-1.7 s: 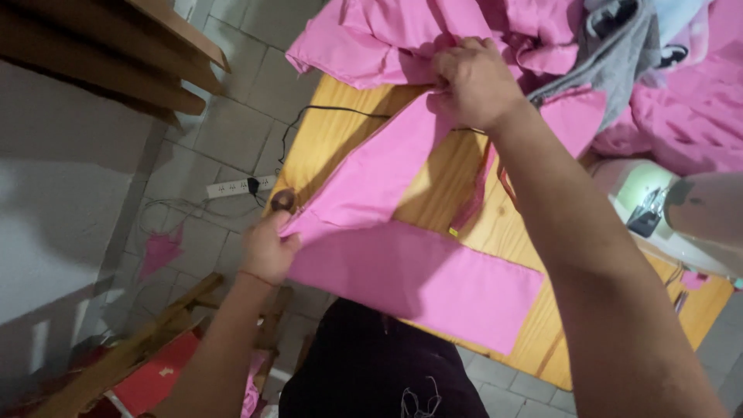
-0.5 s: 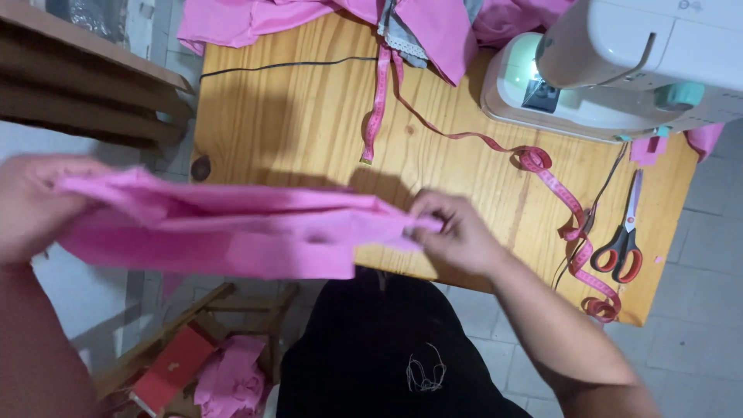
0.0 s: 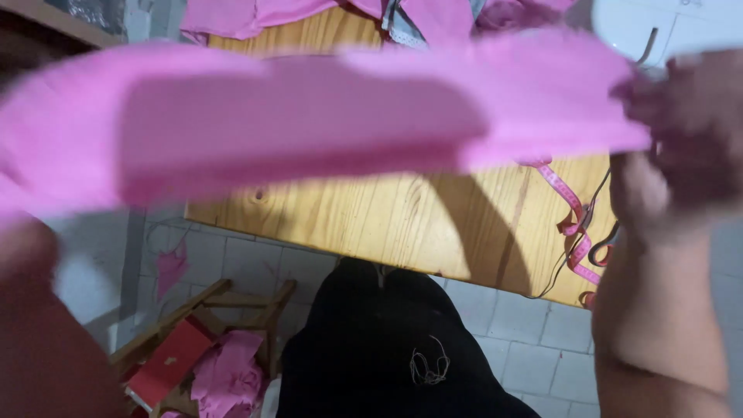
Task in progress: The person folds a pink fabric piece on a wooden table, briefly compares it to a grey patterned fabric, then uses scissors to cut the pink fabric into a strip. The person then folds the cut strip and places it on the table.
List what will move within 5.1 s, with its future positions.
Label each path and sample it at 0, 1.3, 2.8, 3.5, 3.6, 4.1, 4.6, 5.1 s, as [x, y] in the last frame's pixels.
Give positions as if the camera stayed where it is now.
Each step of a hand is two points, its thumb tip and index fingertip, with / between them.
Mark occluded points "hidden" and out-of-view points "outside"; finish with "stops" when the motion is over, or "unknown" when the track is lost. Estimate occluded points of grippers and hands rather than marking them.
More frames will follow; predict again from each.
pink sleeved fabric piece: [313, 116] [325, 164] [346, 196] [338, 203] [338, 203] [342, 206] [346, 197] [338, 190]
left hand: [129, 236]/[104, 255] [358, 219]/[365, 181] [334, 255]/[334, 229] [306, 225]/[290, 246] [305, 227]/[292, 248] [317, 237]/[299, 259] [350, 260]/[348, 243] [338, 237]/[343, 212]
right hand: [614, 126]/[634, 113] [496, 217]/[508, 217] [497, 195]/[509, 182] [389, 97]/[395, 101] [385, 102]/[404, 110] [412, 111]/[429, 131] [489, 163]/[497, 172] [496, 198]/[512, 181]

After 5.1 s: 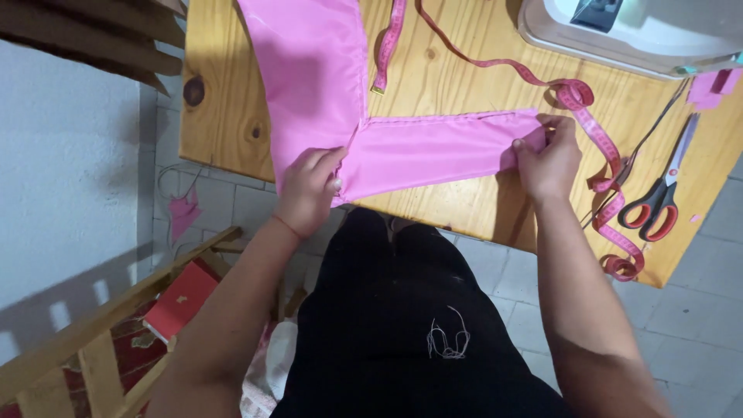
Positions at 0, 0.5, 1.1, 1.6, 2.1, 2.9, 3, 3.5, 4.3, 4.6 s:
pink sleeved fabric piece: [342, 125] [326, 90] [333, 78] [329, 76] [327, 86] [333, 104] stops
left hand: [340, 177]/[346, 150] [366, 130]/[386, 107] [355, 123]/[365, 122] [359, 120]/[361, 120] [359, 122]/[365, 121] [418, 190]/[436, 130] stops
right hand: [521, 142]/[543, 121] [530, 138]/[538, 136] [539, 132]/[541, 136] [541, 134]/[544, 135] [533, 132]/[560, 129] [529, 113]/[540, 115] [517, 120]/[528, 114] [527, 126]/[534, 120] [539, 120]/[538, 117] [481, 121]/[481, 115]

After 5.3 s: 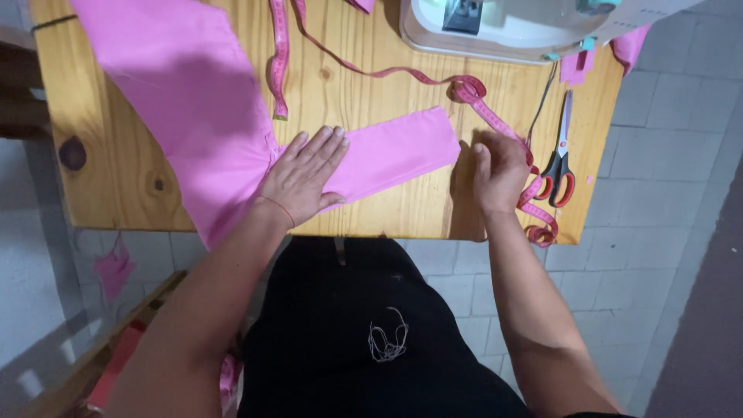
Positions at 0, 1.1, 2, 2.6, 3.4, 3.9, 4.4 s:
pink sleeved fabric piece: [244, 135] [248, 137] [254, 113] [258, 132] [259, 131] [245, 113] [249, 113]
left hand: [345, 202]/[347, 143] [344, 205]/[348, 141] [291, 185]/[284, 123] [255, 186]/[253, 185] [243, 203]/[243, 202] [308, 164]/[308, 117] [328, 178]/[321, 116]
right hand: [474, 145]/[481, 134] [458, 139]/[454, 133] [367, 164]/[400, 102] [368, 187]/[369, 133] [372, 200]/[362, 147] [312, 171]/[334, 108] [380, 172]/[423, 110]

